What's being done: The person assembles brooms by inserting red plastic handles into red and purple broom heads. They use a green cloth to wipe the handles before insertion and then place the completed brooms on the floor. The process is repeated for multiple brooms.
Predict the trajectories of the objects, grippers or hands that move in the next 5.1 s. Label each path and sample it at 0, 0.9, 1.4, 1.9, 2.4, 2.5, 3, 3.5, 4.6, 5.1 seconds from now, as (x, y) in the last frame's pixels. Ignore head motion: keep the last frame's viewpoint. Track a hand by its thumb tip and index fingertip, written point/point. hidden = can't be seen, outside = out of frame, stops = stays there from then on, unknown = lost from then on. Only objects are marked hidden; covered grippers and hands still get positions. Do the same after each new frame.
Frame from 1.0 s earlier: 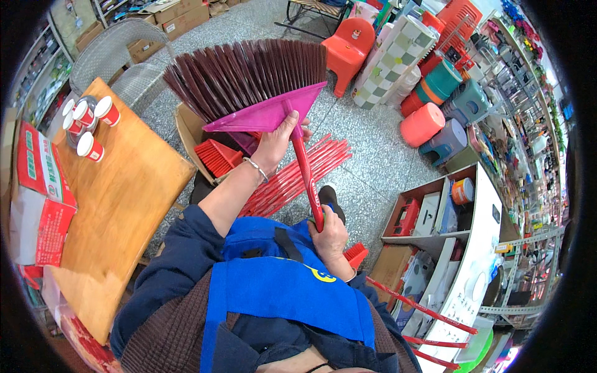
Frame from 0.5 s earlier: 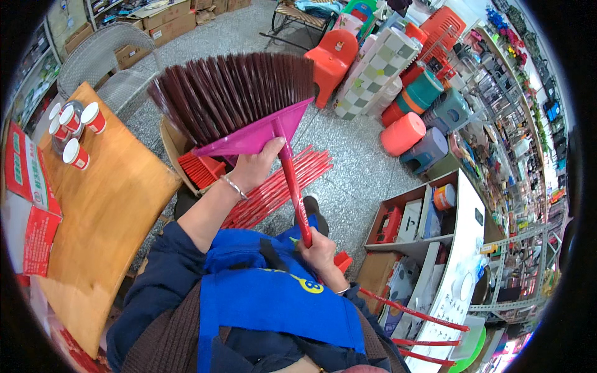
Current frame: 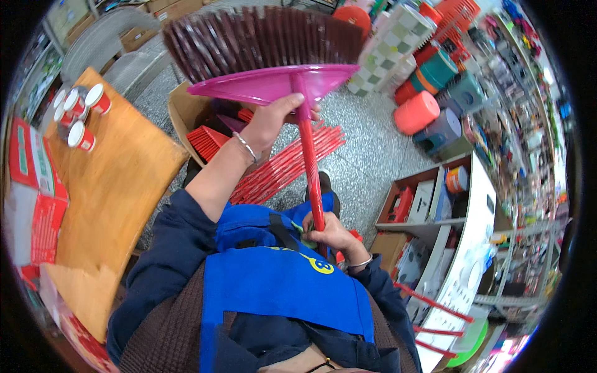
broom with purple head and red handle: (304, 119) (231, 71) (241, 106) (280, 131) (293, 142) (294, 143) (311, 138) (312, 140) (309, 150) (308, 157)
green cloth: (306, 239) (333, 260) (336, 268) (341, 235) (312, 237) (313, 239) (314, 231) (317, 233) (305, 223) (304, 226)
left hand: (297, 93)/(312, 104) (173, 42)/(187, 40) (203, 67)/(216, 67) (253, 98)/(266, 102) (285, 113)/(297, 118) (288, 115)/(299, 120) (263, 113)/(285, 106) (236, 101)/(248, 95) (266, 114)/(273, 112) (268, 123)/(276, 123)
right hand: (304, 236)/(305, 230) (342, 262)/(342, 256) (339, 257)/(341, 257) (347, 226)/(347, 214) (304, 219)/(312, 209) (306, 219)/(310, 207) (313, 207)/(318, 205) (317, 212)/(325, 205) (311, 205)/(320, 203) (312, 203)/(318, 206)

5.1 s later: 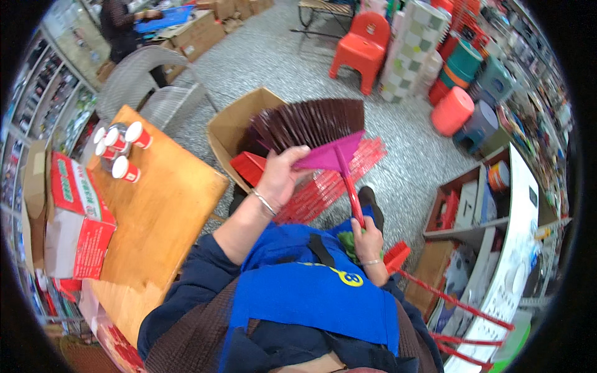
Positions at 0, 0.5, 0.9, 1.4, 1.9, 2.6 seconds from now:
broom with purple head and red handle: (345, 174) (344, 180) (353, 175) (358, 179) (360, 186) (448, 192)
green cloth: (347, 242) (347, 249) (359, 255) (366, 263) (371, 270) (419, 271)
left hand: (301, 146)/(308, 145) (294, 155)/(302, 152) (275, 151)/(286, 147) (261, 147)/(278, 126) (257, 151)/(282, 124) (306, 177)/(318, 182)
right hand: (354, 219)/(360, 221) (354, 226)/(355, 228) (362, 223)/(357, 232) (368, 230)/(358, 241) (371, 240)/(359, 250) (437, 246)/(443, 241)

